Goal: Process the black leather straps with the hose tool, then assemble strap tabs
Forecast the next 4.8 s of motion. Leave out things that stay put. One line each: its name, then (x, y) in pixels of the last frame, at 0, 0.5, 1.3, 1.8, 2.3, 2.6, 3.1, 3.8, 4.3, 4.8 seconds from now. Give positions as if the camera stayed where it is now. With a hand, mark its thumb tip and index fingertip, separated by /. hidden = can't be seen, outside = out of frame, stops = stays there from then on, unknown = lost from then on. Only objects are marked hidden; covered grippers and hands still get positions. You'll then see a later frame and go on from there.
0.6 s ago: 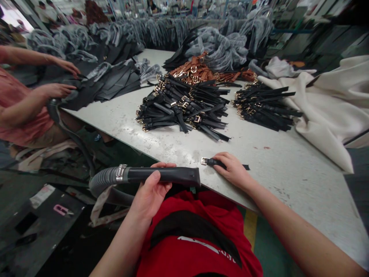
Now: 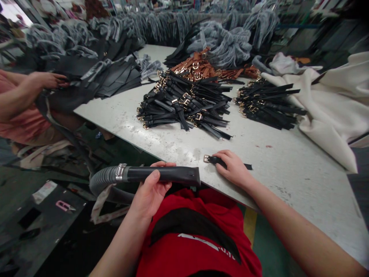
grey hose tool with black nozzle: (157, 174) (156, 177) (154, 180) (163, 172) (155, 177) (166, 173) (193, 152) (187, 163) (192, 155) (174, 164)
black leather strap with buckle: (226, 162) (230, 163) (231, 161) (232, 160) (232, 160) (232, 164) (236, 164) stops
left hand: (171, 167)/(174, 160) (170, 169)/(174, 163) (167, 171)/(171, 165) (174, 166)/(179, 159) (168, 170)/(172, 163) (180, 168)/(183, 161) (212, 151)/(209, 146) (211, 160)/(206, 154) (214, 152)/(209, 147) (193, 161)/(192, 155)
right hand: (232, 160)/(225, 154) (233, 159)/(227, 154) (234, 155)/(234, 151) (240, 156)/(232, 149) (237, 157)/(234, 148) (235, 158)/(231, 153) (236, 156)/(233, 157) (237, 156)/(233, 157) (239, 155)/(235, 156) (244, 162)/(242, 158)

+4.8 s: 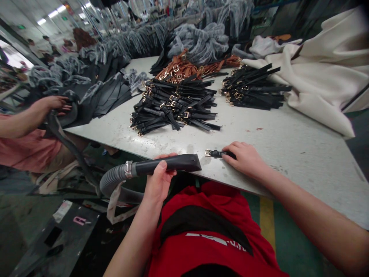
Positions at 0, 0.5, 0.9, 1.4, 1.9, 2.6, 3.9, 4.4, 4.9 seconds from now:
grey hose tool with black nozzle: (161, 165) (178, 149) (185, 152) (166, 163) (192, 151) (194, 142) (202, 146) (171, 160) (173, 161)
left hand: (178, 158)/(179, 154) (196, 141)/(195, 138) (202, 144)/(200, 141) (182, 157)/(183, 152) (209, 144)/(206, 142) (213, 138)/(210, 137) (221, 139)/(217, 138) (189, 154)/(189, 150) (189, 154)/(189, 151)
right hand: (235, 152)/(234, 149) (234, 152)/(231, 150) (235, 152)/(233, 150) (238, 158)/(234, 154) (238, 155)/(235, 152) (240, 152)/(235, 150) (243, 151)/(236, 144) (234, 156)/(231, 151) (232, 156)/(232, 153)

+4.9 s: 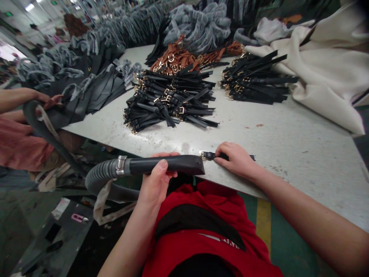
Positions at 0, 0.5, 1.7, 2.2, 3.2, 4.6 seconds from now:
grey hose tool with black nozzle: (160, 165) (165, 165) (194, 141) (195, 147) (157, 180) (190, 172)
black leather strap with buckle: (226, 157) (224, 156) (227, 154) (228, 154) (228, 171) (230, 169)
left hand: (178, 158)/(179, 152) (182, 158)/(183, 153) (221, 136)/(215, 133) (218, 142)/(213, 138) (178, 173)/(180, 165) (222, 171)/(216, 162)
right hand: (228, 155)/(228, 152) (228, 155)/(227, 152) (239, 147)/(233, 142) (238, 149)/(232, 143) (235, 172)/(231, 170) (243, 171)/(235, 151)

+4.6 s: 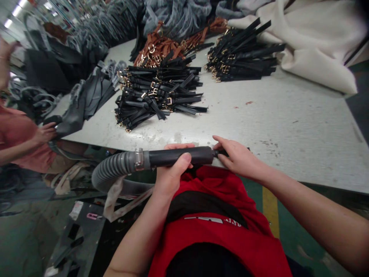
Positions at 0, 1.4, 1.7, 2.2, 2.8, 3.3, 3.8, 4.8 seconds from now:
grey hose tool with black nozzle: (174, 158) (124, 168) (130, 167) (129, 176) (142, 167) (161, 145) (176, 134) (158, 143)
black leather strap with buckle: (224, 153) (266, 94) stops
black leather strap with buckle: hidden (213, 139) (211, 138) (214, 121) (214, 148) (215, 143) (218, 140) (216, 144)
black leather strap with buckle: hidden (218, 135) (217, 135) (210, 118) (216, 120) stops
left hand: (204, 152)/(199, 145) (136, 157)/(143, 152) (142, 156)/(150, 152) (141, 165)/(147, 158) (156, 158)/(160, 153) (189, 136)/(187, 134) (193, 129)/(191, 126) (176, 135)/(175, 132)
right hand: (233, 152)/(223, 134) (234, 136)/(231, 132) (213, 135)/(214, 126) (214, 113)/(218, 112) (216, 146)/(211, 141) (223, 138)/(214, 132) (224, 136)/(216, 127) (218, 142)/(214, 137)

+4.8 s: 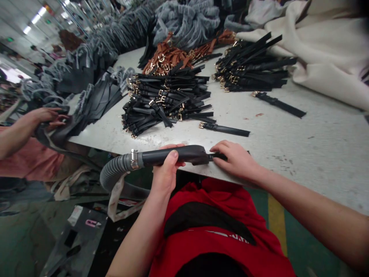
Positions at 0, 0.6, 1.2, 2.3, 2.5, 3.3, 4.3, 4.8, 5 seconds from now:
grey hose tool with black nozzle: (167, 156) (167, 157) (186, 149) (151, 181) (152, 183) (170, 172) (184, 166) (152, 173) (141, 179)
black leather strap with buckle: (225, 156) (223, 157) (230, 154) (227, 168) (227, 169) (230, 167) (232, 164) (226, 169) (221, 153)
left hand: (187, 148)/(185, 144) (186, 149)/(186, 144) (206, 144)/(203, 140) (173, 172)/(174, 164) (173, 174)/(175, 166) (190, 162)/(191, 156) (212, 161)/(207, 155) (168, 159)/(172, 156) (155, 166)/(160, 162)
right hand: (228, 155)/(222, 148) (225, 157)/(224, 155) (239, 150)/(233, 147) (231, 166)/(231, 162) (233, 167)/(231, 164) (238, 163)/(230, 155) (241, 159)/(232, 149) (233, 164)/(228, 154) (227, 151)/(225, 145)

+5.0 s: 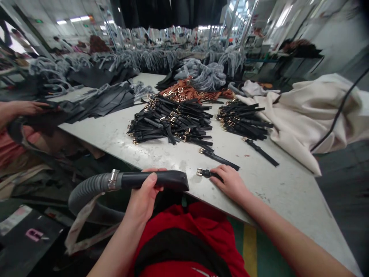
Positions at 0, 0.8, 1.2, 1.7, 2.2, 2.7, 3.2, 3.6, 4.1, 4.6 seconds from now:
grey hose tool with black nozzle: (148, 180) (142, 180) (143, 184) (162, 164) (187, 147) (191, 145) (158, 156) (159, 164) (155, 166) (152, 162)
black leather strap with buckle: (218, 176) (215, 176) (226, 152) (222, 156) (225, 161) (226, 161) (259, 150) stops
black leather strap with buckle: (219, 158) (214, 180) (219, 182) (213, 181) stops
left hand: (166, 171)/(167, 168) (160, 171)/(162, 168) (161, 174)/(164, 171) (181, 155)/(180, 154) (206, 145)/(202, 143) (205, 141)/(202, 141) (173, 152)/(174, 151) (176, 161)/(176, 159) (171, 162)/(172, 160) (168, 159)/(170, 158)
right hand: (224, 175)/(222, 170) (222, 172)/(222, 172) (231, 179)/(230, 176) (231, 153)/(229, 151) (229, 159)/(227, 158) (230, 158)/(228, 157) (230, 177)/(227, 171) (222, 178)/(221, 175) (223, 181)/(218, 174) (222, 178)/(219, 173)

